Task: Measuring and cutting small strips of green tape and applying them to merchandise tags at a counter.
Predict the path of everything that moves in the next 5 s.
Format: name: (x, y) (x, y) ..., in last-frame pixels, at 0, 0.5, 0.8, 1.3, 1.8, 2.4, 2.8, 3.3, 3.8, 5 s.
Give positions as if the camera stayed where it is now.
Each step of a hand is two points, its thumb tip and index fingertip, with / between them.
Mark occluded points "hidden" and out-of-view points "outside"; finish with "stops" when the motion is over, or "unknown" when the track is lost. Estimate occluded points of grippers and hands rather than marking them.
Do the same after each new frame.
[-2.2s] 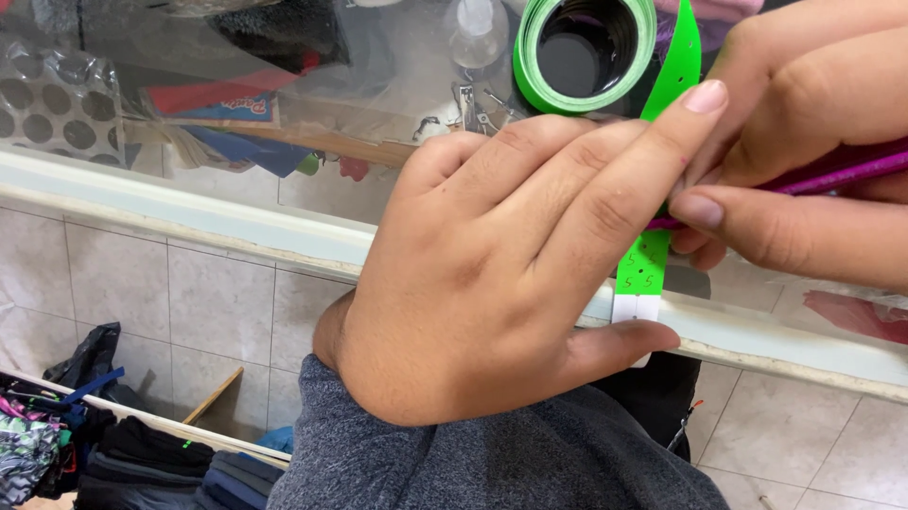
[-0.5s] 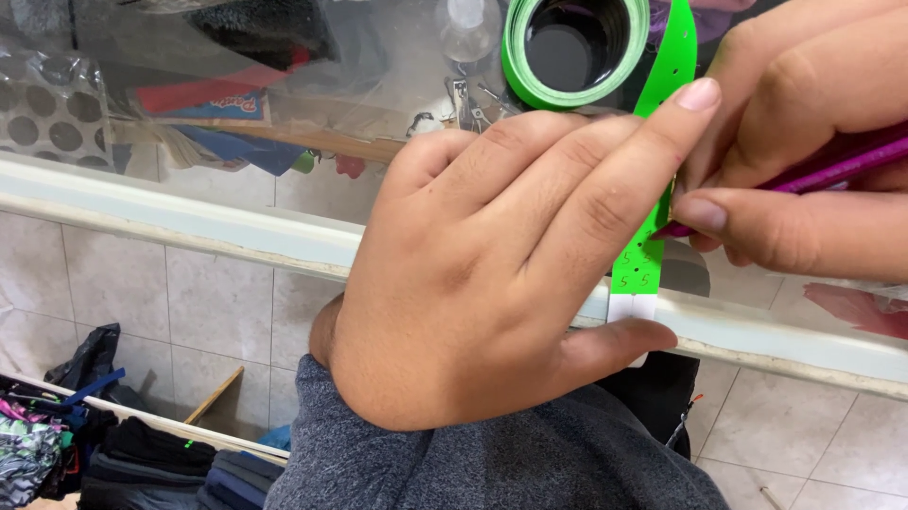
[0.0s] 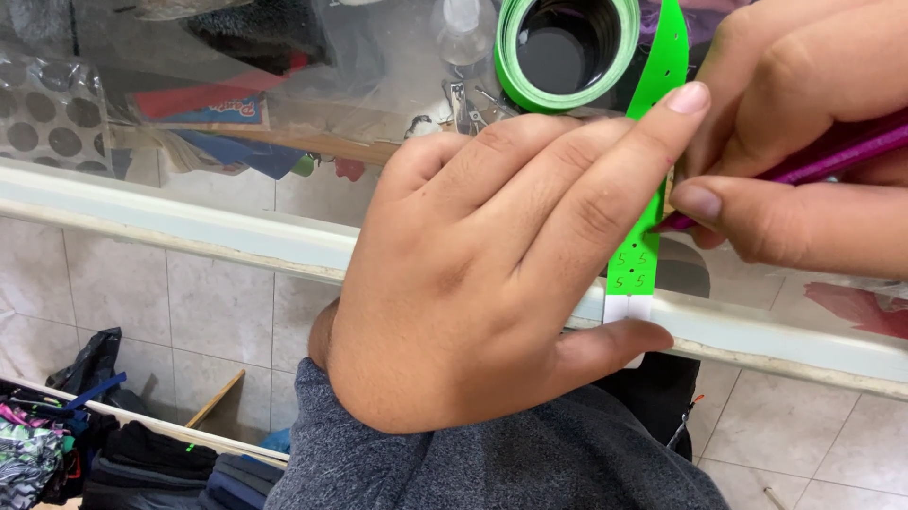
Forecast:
green label tape roll with loose strip: (653, 88) (660, 91) (692, 111) (746, 197) (743, 251) (719, 171) (732, 198) (734, 236) (726, 233) (722, 246)
left hand: (687, 301)/(681, 103) (696, 312)/(693, 107) (728, 382)/(722, 137) (755, 378)/(727, 254) (742, 396)/(712, 303) (751, 334)/(696, 289) (793, 392)/(771, 305) (785, 393)/(782, 346) (787, 419)/(752, 333) (735, 373)/(706, 357)

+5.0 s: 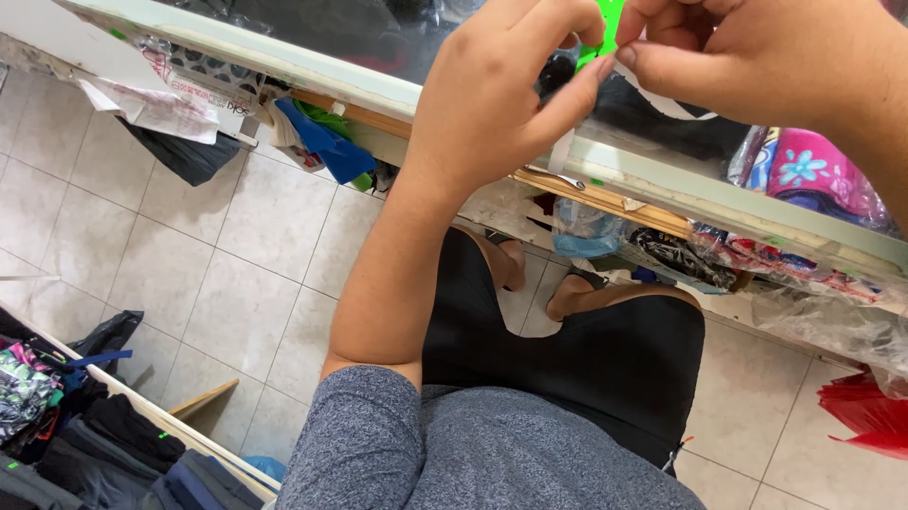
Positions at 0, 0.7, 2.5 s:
green label tape roll with loose strip: (607, 25) (611, 26) (604, 49)
left hand: (601, 57)/(588, 48) (590, 42)/(583, 39) (584, 54)/(582, 47)
right hand: (636, 47)/(647, 63) (638, 40)/(634, 48) unknown

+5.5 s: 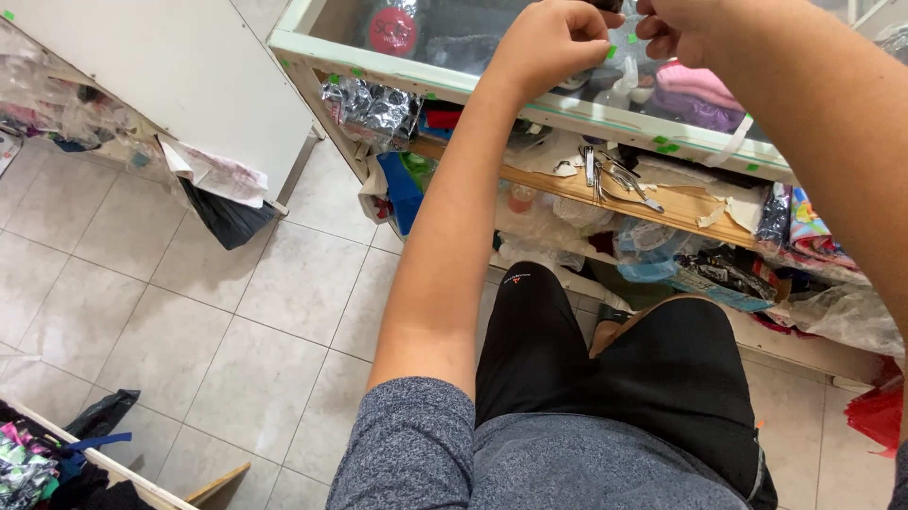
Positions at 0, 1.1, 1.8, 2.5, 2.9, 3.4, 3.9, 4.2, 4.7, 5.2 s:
small green label: hidden hidden (610, 43) (848, 363) (891, 406) (890, 404) (889, 407) stops
piece of clear tape: hidden hidden hidden (871, 373) (867, 394) (888, 394) (888, 400) stops
left hand: (598, 51)/(588, 62) (594, 56)/(588, 64) (602, 46)/(594, 57) (838, 360)/(840, 363) (899, 409)/(899, 409) (886, 407)/(889, 403) (890, 406)/(898, 405) (889, 406)/(892, 404) (894, 405)/(891, 405) (900, 409)/(893, 406)
right hand: outside (623, 20)/(620, 37) (695, 68)/(693, 90) (899, 396)/(899, 392) (898, 422)/(902, 417) (905, 424)/outside (895, 428)/(905, 415) (887, 429)/(899, 414) stops

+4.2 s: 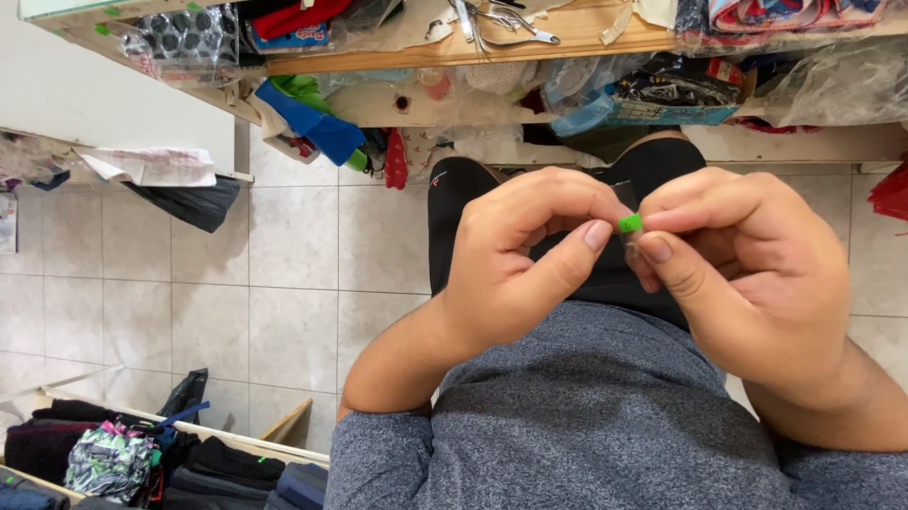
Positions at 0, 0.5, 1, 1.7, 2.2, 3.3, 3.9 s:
small green label: (630, 222) (630, 224) (630, 225) (635, 222) (638, 223) (649, 209) (659, 198)
left hand: (603, 225)/(621, 220) (605, 223)/(620, 221) (612, 225)/(623, 221) (622, 223)/(626, 220) (626, 224)/(627, 224) (610, 235)/(617, 234) (616, 241)/(625, 234)
right hand: (655, 245)/(667, 224) (654, 245)/(667, 224) (652, 247)/(665, 225) (661, 245)/(668, 225) (663, 248)/(669, 227) (673, 203)/(668, 199) (679, 189)/(677, 201)

